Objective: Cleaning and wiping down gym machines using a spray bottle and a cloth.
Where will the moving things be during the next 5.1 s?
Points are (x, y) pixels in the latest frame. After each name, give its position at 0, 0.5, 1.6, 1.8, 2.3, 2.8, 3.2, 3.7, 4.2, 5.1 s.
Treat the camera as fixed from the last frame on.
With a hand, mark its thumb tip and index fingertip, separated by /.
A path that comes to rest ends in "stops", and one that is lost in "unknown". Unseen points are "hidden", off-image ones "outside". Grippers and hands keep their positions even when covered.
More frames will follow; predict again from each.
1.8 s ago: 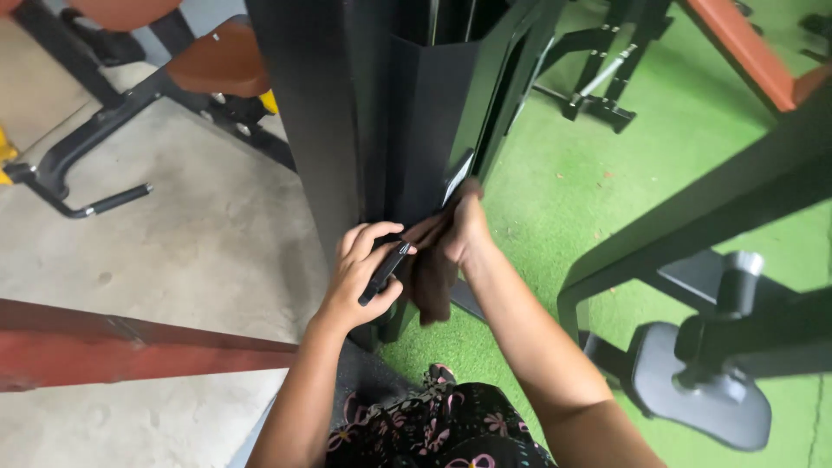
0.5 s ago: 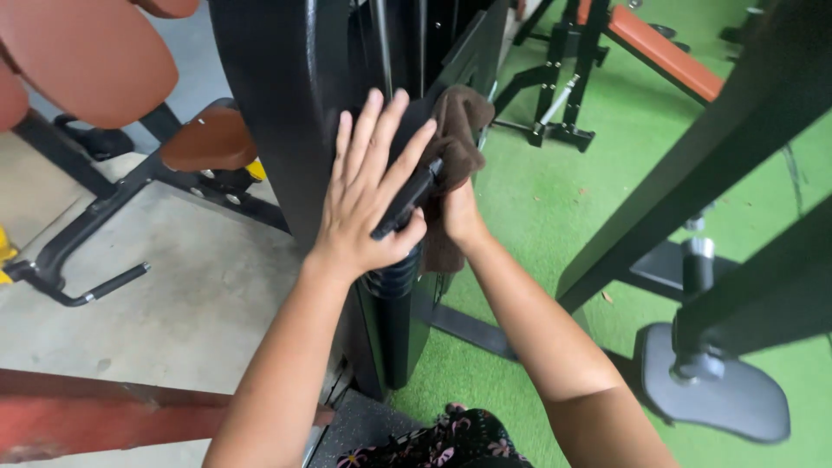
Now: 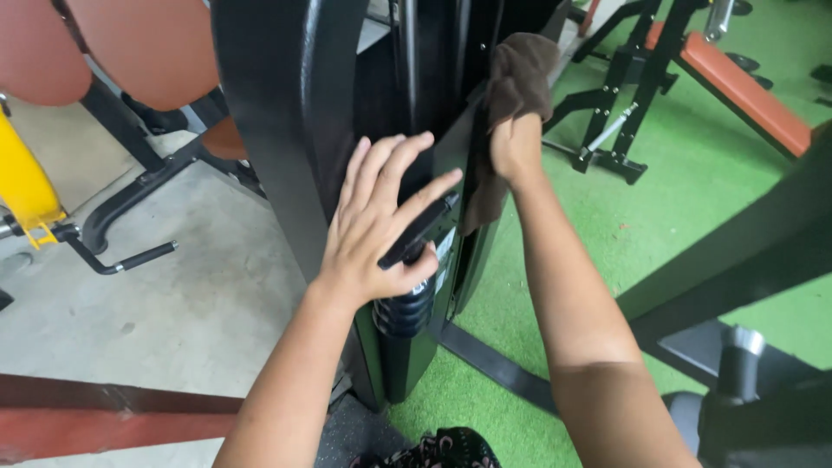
black spray bottle: (407, 279) (406, 277) (447, 336) (448, 352) (429, 347) (469, 312) (521, 228) (498, 216) (495, 222) (518, 344)
brown cloth: (516, 97) (496, 149) (487, 332) (490, 340) (479, 203) (519, 213) outside outside outside (816, 236)
left hand: (429, 247)/(457, 170) (431, 246)/(456, 177) (461, 328)/(477, 287) (470, 341)/(477, 310) (439, 340)/(440, 307) (486, 295)/(491, 261) (547, 185)/(558, 136) (536, 164)/(528, 103) (535, 161)/(526, 115) (571, 321)/(597, 285)
right hand: (506, 87)/(504, 55) (487, 161)/(476, 135) (520, 297)/(489, 284) (511, 318)/(486, 305) (484, 201)/(467, 202) (527, 211)/(509, 207) (732, 5)/outside outside outside (779, 208)/outside

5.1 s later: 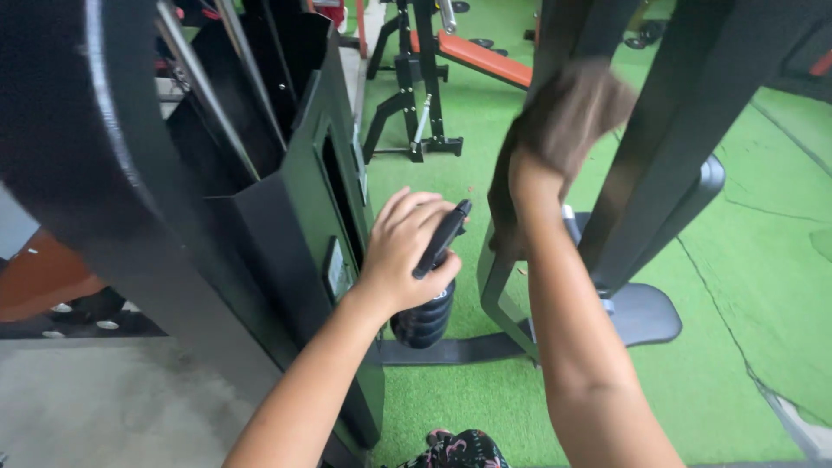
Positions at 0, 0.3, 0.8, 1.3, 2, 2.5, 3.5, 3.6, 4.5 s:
black spray bottle: (426, 292) (452, 281) (464, 277) (424, 360) (402, 441) (471, 424) (606, 399) (609, 391) (629, 383)
brown cloth: (562, 130) (553, 52) (584, 101) (526, 247) (470, 372) (578, 222) (601, 315) (597, 314) (588, 316)
left hand: (452, 252)/(454, 218) (476, 246)/(481, 216) (474, 254)/(484, 226) (441, 330)/(449, 300) (436, 402)/(433, 375) (491, 391)/(499, 356) (605, 356)/(614, 330) (610, 353)/(620, 328) (631, 360)/(642, 315)
right hand: (535, 122)/(568, 99) (573, 20)/outside (545, 93)/(594, 74) (492, 254)/(514, 230) (472, 357)/(481, 322) (640, 127)/(659, 132) (625, 312)/(615, 282) (632, 303)/(623, 278) (589, 284)/(566, 271)

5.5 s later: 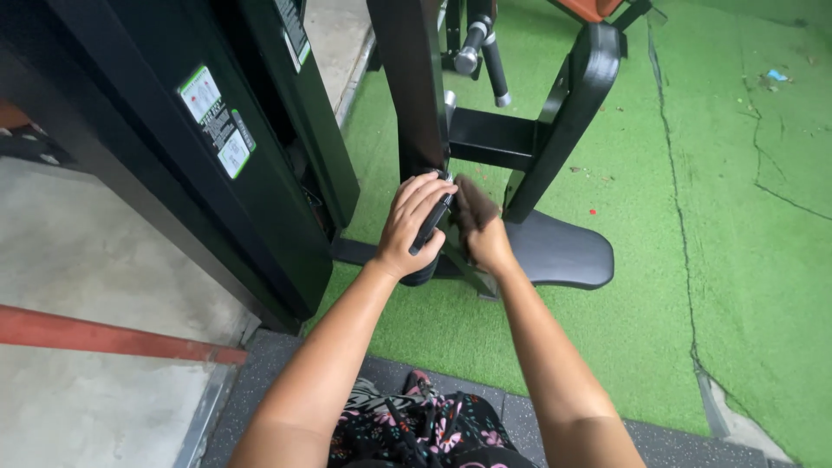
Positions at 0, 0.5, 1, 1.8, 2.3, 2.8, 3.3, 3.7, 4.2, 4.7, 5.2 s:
black spray bottle: (422, 247) (419, 255) (413, 243) (410, 223) (423, 220) (442, 222) (452, 234) (443, 240) (450, 264) (437, 314) (479, 247)
brown cloth: (473, 211) (459, 119) (417, 51) outside outside outside (407, 58) (455, 150) (534, 222) (486, 279) (560, 192)
left hand: (438, 228)/(452, 187) (441, 232)/(437, 194) (428, 240)/(427, 214) (419, 227)/(431, 188) (428, 226)/(434, 191) (448, 225)/(449, 187) (454, 226)/(452, 189) (453, 230)/(447, 205) (459, 256)/(462, 229) (462, 294)/(455, 279) (488, 229)/(494, 202)
right hand: (462, 202)/(464, 177) (452, 68)/(446, 27) (402, 27)/outside outside outside outside (386, 63)/(391, 22) (447, 145)/(446, 109) (529, 204)/(512, 187) (484, 247)/(461, 235) (597, 148)/(580, 133)

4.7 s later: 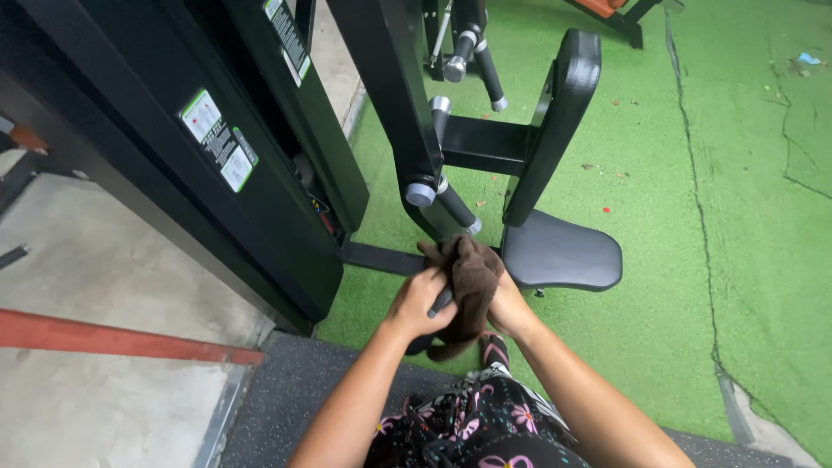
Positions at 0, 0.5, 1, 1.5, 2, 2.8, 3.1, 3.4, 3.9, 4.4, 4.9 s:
black spray bottle: (429, 319) (460, 255) (451, 202) (438, 199) (435, 195) stops
brown cloth: (467, 286) (542, 198) (479, 166) (452, 157) (447, 163) (489, 188) (478, 156) (459, 165) (451, 139) (438, 121) (416, 103)
left hand: (453, 299)/(446, 285) (469, 238)/(473, 212) (460, 194)/(457, 154) (444, 191)/(430, 164) stops
right hand: (463, 255)/(444, 244) (576, 155)/(560, 141) (469, 191)/(481, 150) (414, 161)/(426, 125) (418, 142)/(423, 101) (466, 177)/(491, 148) (459, 143)/(481, 120) (450, 117)/(463, 121) (433, 162)/(436, 131) (452, 152)/(432, 120) (425, 142)/(413, 131)

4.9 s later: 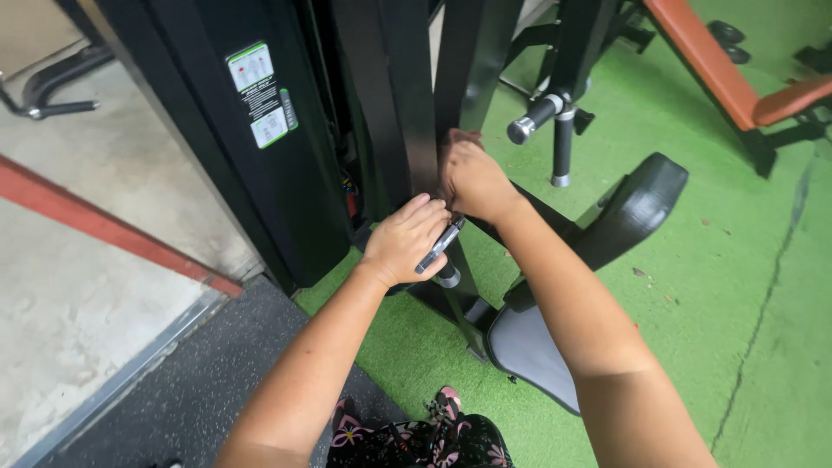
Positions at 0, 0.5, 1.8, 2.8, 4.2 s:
brown cloth: (458, 149) (452, 145) outside outside (496, 228)
right hand: (448, 193)/(442, 176) (441, 197)/(432, 174) outside outside (510, 215)/(509, 188)

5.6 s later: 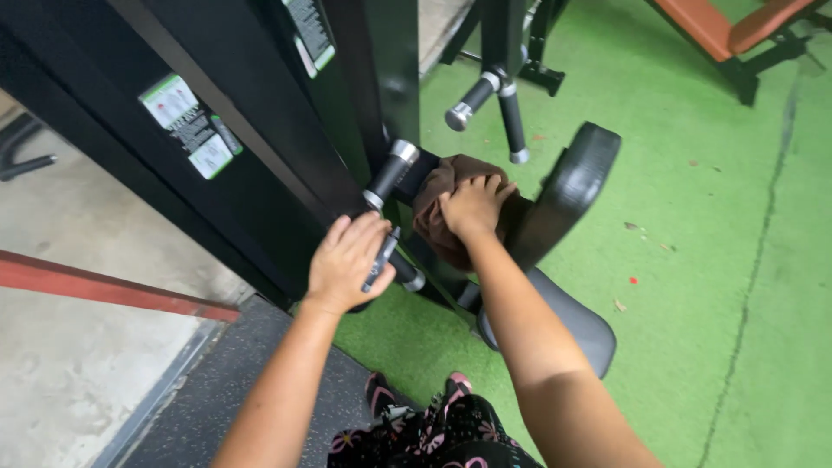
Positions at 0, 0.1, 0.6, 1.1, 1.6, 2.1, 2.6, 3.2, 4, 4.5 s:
black spray bottle: (377, 265) (376, 267) (397, 299) (436, 393) outside outside (412, 365) (398, 352) (405, 349) (430, 351)
brown cloth: (452, 205) (465, 204) (481, 262) (505, 359) (425, 433) (433, 448) (451, 309) (427, 264) (419, 261) (459, 330)
left hand: (391, 263)/(384, 227) (391, 262)/(384, 226) (409, 289)/(405, 257) (455, 374)/(454, 350) (408, 455)/(404, 422) (405, 465)/(402, 430) (421, 366)/(422, 338) (412, 350)/(409, 329) (423, 336)/(425, 320) (440, 352)/(437, 322)
right hand: (442, 193)/(468, 179) (447, 207)/(473, 187) (469, 283)/(465, 251) (519, 338)/(492, 321) (438, 416)/(416, 411) (447, 420)/(425, 403) (452, 294)/(449, 293) (413, 242)/(404, 245) (420, 263)/(419, 252) (463, 313)/(447, 318)

